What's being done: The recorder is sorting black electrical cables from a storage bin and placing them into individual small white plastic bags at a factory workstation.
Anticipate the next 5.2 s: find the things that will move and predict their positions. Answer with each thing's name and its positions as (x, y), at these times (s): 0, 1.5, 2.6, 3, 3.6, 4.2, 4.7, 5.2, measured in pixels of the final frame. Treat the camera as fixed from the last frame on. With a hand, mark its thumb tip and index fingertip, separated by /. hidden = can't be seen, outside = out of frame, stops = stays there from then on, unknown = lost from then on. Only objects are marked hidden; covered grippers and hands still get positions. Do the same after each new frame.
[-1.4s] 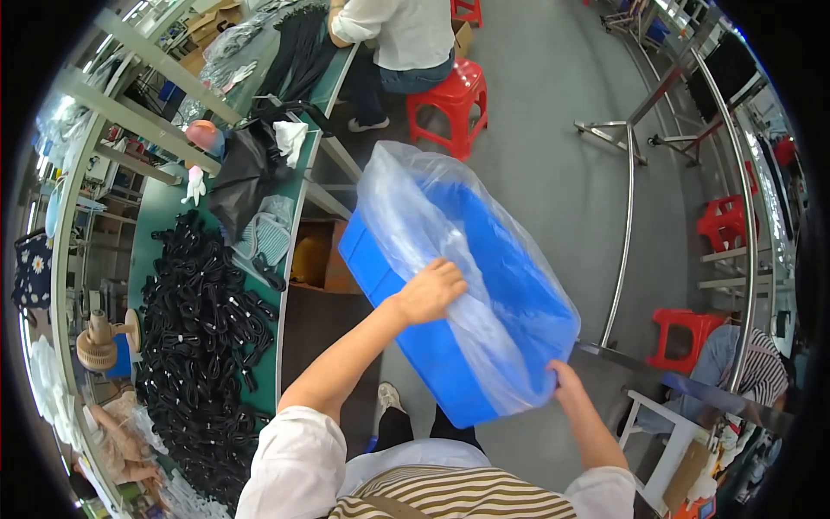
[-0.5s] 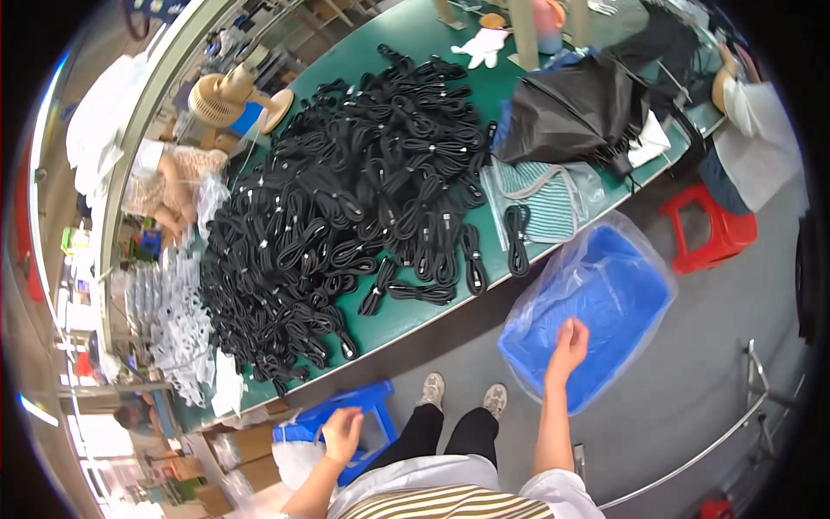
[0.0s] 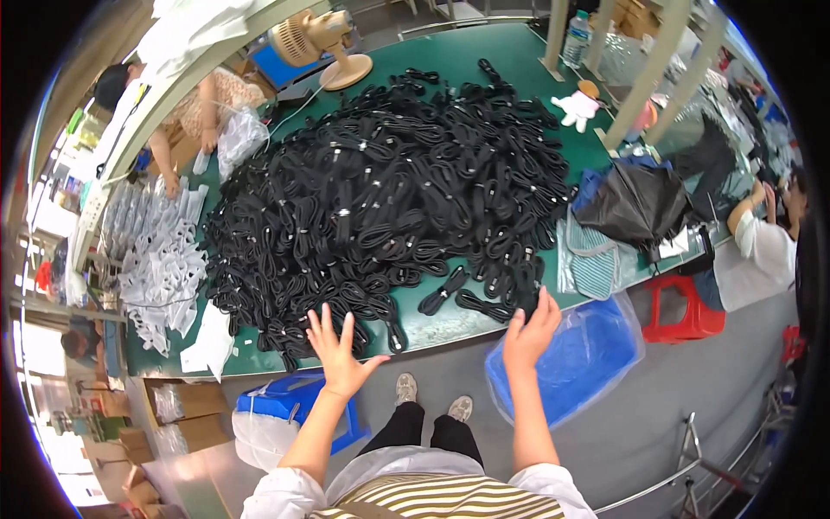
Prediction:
coiled black cable: hidden hidden (443, 82) outside (153, 55) hidden hidden hidden
stack of wide white bags: (215, 337) (215, 337) (215, 337) (215, 337) (215, 337) (215, 337) (215, 337) (248, 342)
coiled black cable: hidden hidden hidden hidden hidden hidden (300, 338) (244, 328)
left hand: (385, 354)/(351, 312) (348, 351)/(347, 331) (370, 280)/(370, 263) (354, 324)/(355, 310) (299, 374)/(298, 365) (315, 413)/(315, 410) (227, 365)/(215, 360) (252, 345)/(245, 329)
right hand: (517, 307)/(548, 287) (511, 158)/(512, 148) (435, 75)/(441, 88) (167, 1)/(184, 11) (148, 54)/(154, 36) (291, 334)/(290, 326) (310, 344)/(304, 330) (243, 336)/(246, 332)

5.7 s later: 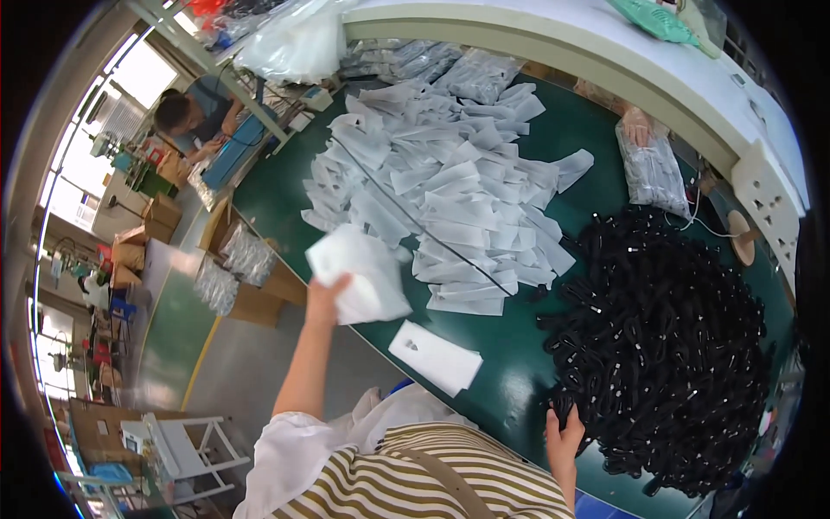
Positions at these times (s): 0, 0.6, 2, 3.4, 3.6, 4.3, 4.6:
stack of wide white bags: (359, 275) (315, 250) stops
pile of bagged cables: (467, 214) (467, 214) (499, 220) (501, 219) (502, 221) (505, 231) (505, 231)
coiled black cable: (562, 407) (509, 360) (695, 362) hidden (791, 213) (495, 405) (493, 392)
left hand: (350, 279)/(344, 264) (364, 255)/(343, 225) (489, 273)/(493, 237) (497, 273)/(502, 236) unknown
right hand: (550, 414)/(554, 408) (505, 365)/(513, 351) (681, 310)/(704, 290) unknown

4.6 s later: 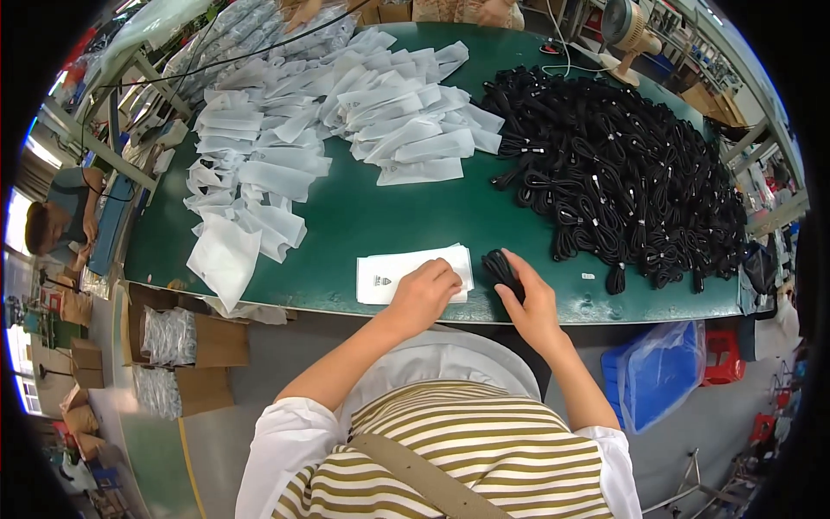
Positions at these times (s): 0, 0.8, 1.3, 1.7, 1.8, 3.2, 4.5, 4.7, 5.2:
coiled black cable: (503, 274) (490, 308) (475, 250) (447, 233) (450, 236) hidden hidden hidden hidden
small white plastic bag: (412, 275) (455, 302) (446, 252) (441, 249) (443, 252) (399, 193) hidden hidden hidden
small white plastic bag: hidden hidden hidden hidden hidden (421, 282) (403, 172) (395, 193) (395, 193)
coiled black cable: hidden hidden hidden hidden hidden (529, 182) (529, 182) (529, 186) (501, 275)
left hand: (460, 291)/(458, 282) (468, 297)/(469, 296) (458, 248)/(455, 247) (442, 199)/(459, 199) (446, 199)/(463, 199) (446, 280)/(443, 279) (407, 154)/(399, 147) (455, 253)/(450, 237) (449, 287)/(446, 282)
right hand: (501, 286)/(508, 257) (495, 297)/(501, 296) (482, 250)/(485, 232) (461, 248)/(463, 215) (460, 243)/(461, 217) (517, 307)/(511, 282) (515, 208)/(520, 191) (522, 210)/(525, 197) (524, 301)/(516, 281)

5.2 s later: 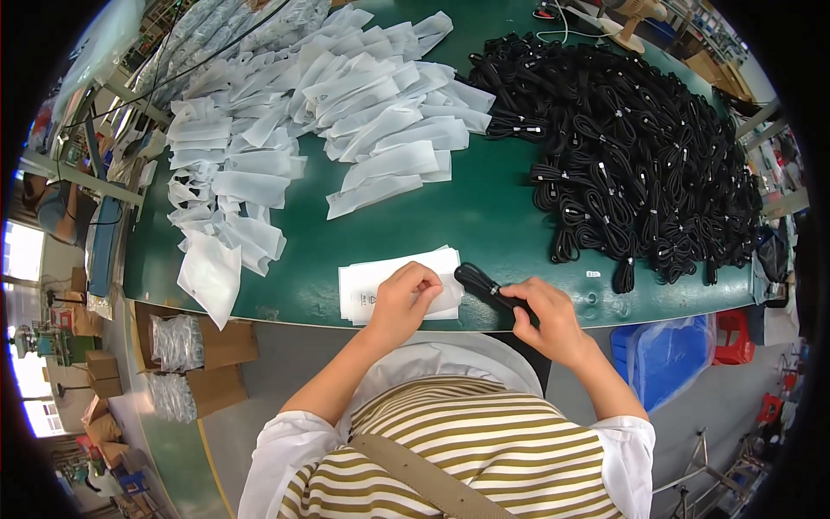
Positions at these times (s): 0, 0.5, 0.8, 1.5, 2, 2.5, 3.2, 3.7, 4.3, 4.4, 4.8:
black power cord with plug: (214, 54) (214, 54) (214, 54) (214, 54) (214, 54) (214, 54) (214, 54) (214, 54) outside outside outside
coiled black cable: (490, 289) (477, 312) (437, 264) hidden hidden hidden hidden hidden hidden hidden hidden
small white plastic bag: (409, 285) (420, 301) (419, 268) (399, 211) stops
coiled black cable: (565, 237) (565, 237) (565, 237) (569, 235) (493, 286) (488, 313) (448, 261) hidden hidden hidden hidden
small white plastic bag: hidden hidden hidden (401, 284) (412, 286) (427, 297) (430, 273) (383, 176) (381, 188) stops
left hand: (438, 291)/(434, 287) (443, 303)/(444, 302) (419, 273)/(412, 271) (443, 284)/(441, 272) (440, 288)/(438, 285) (450, 304)/(450, 302) (435, 257)/(433, 263) (379, 156)/(372, 157) (425, 201)/(417, 173) (425, 206)/(419, 174) (420, 208)/(416, 177)
right hand: (520, 307)/(509, 288) (497, 314)/(482, 302) (470, 290)/(460, 275) (565, 241)/(574, 228) (513, 294)/(510, 277) (494, 306)/(493, 300) (456, 296)/(456, 261) outside unknown

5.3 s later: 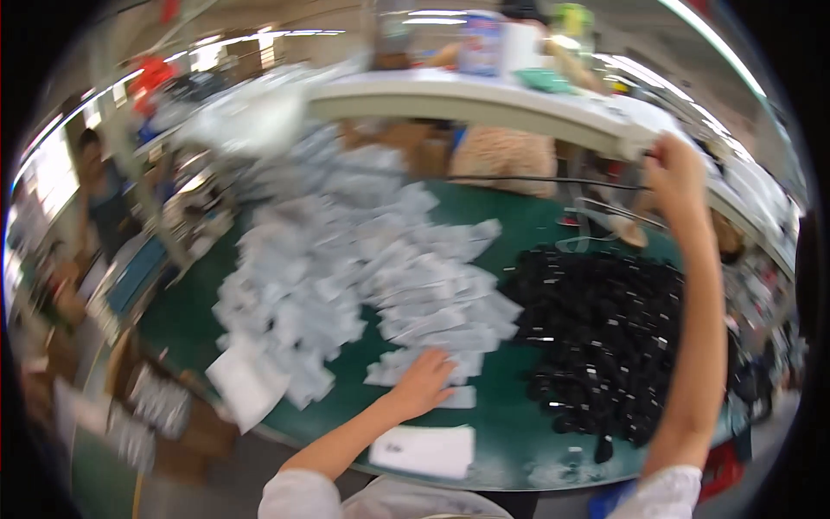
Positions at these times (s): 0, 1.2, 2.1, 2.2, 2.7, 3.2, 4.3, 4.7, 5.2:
black power cord with plug: (441, 178) (344, 183) (344, 183) (344, 183) (344, 183) hidden hidden hidden hidden
coiled black cable: hidden (565, 381) (514, 437) (510, 442) (492, 469) (484, 436) hidden hidden hidden
small white plastic bag: (423, 450) (423, 450) (423, 450) (425, 447) (428, 454) (460, 438) (438, 368) stops
coiled black cable: hidden hidden hidden hidden hidden hidden (527, 424) (491, 469) (485, 478)
left hand: (450, 393)/(453, 364) (465, 434)/(467, 413) (460, 453)/(459, 451) (462, 450)/(459, 448) (473, 453)/(468, 453) (473, 430)/(467, 429) (457, 464)/(457, 458) (450, 450)/(448, 448) (456, 464)/(457, 461)
right hand: (653, 155)/(659, 154) (570, 382)/(568, 361) (520, 447)/(523, 425) (517, 455)/(515, 433) (503, 469)/(495, 458) (494, 450)/(502, 431) (530, 443)/(534, 433) (513, 484)/(510, 473) (512, 469)/(500, 471)

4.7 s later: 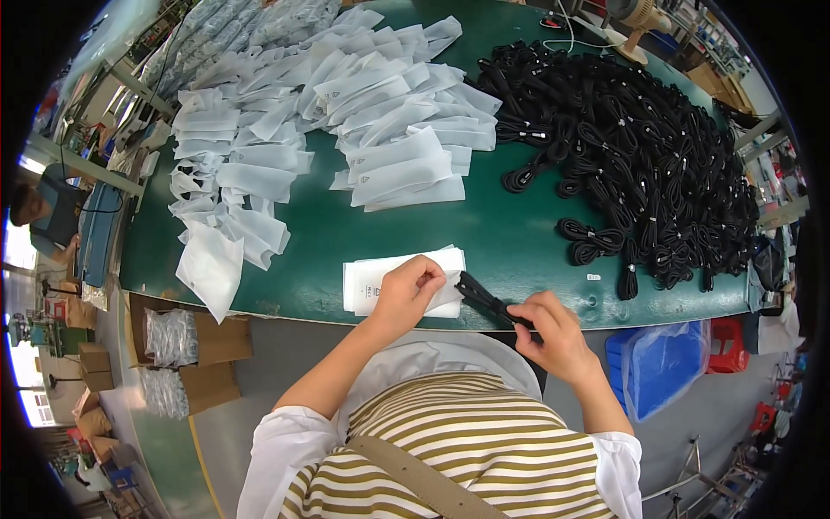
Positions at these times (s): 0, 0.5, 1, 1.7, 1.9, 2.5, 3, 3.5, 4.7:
coiled black cable: (493, 302) (489, 315) (485, 313) (446, 284) (407, 227) hidden hidden hidden hidden
small white plastic bag: (407, 283) (410, 282) (412, 282) (424, 275) (405, 225) (401, 178) stops
coiled black cable: (524, 173) (524, 173) (524, 173) (524, 173) (524, 173) (523, 207) (482, 297) (478, 301) hidden
small white plastic bag: hidden hidden hidden hidden (406, 282) (406, 282) (408, 285) (435, 288) (386, 134)
left hand: (440, 282)/(437, 280) (447, 299)/(447, 295) (443, 301)/(447, 299) (431, 261)/(428, 260) (376, 185)/(392, 189) (450, 291)/(449, 279) (441, 292)/(438, 287) (446, 292)/(447, 289) (448, 295)/(444, 288)
right hand: (523, 323)/(517, 307) (520, 301)/(507, 304) (515, 304)/(499, 308) (464, 299)/(447, 293) (478, 261)/(468, 244) (524, 219)/(533, 209) (498, 310)/(495, 286) (477, 305)/(473, 283) (512, 287)/(507, 271)

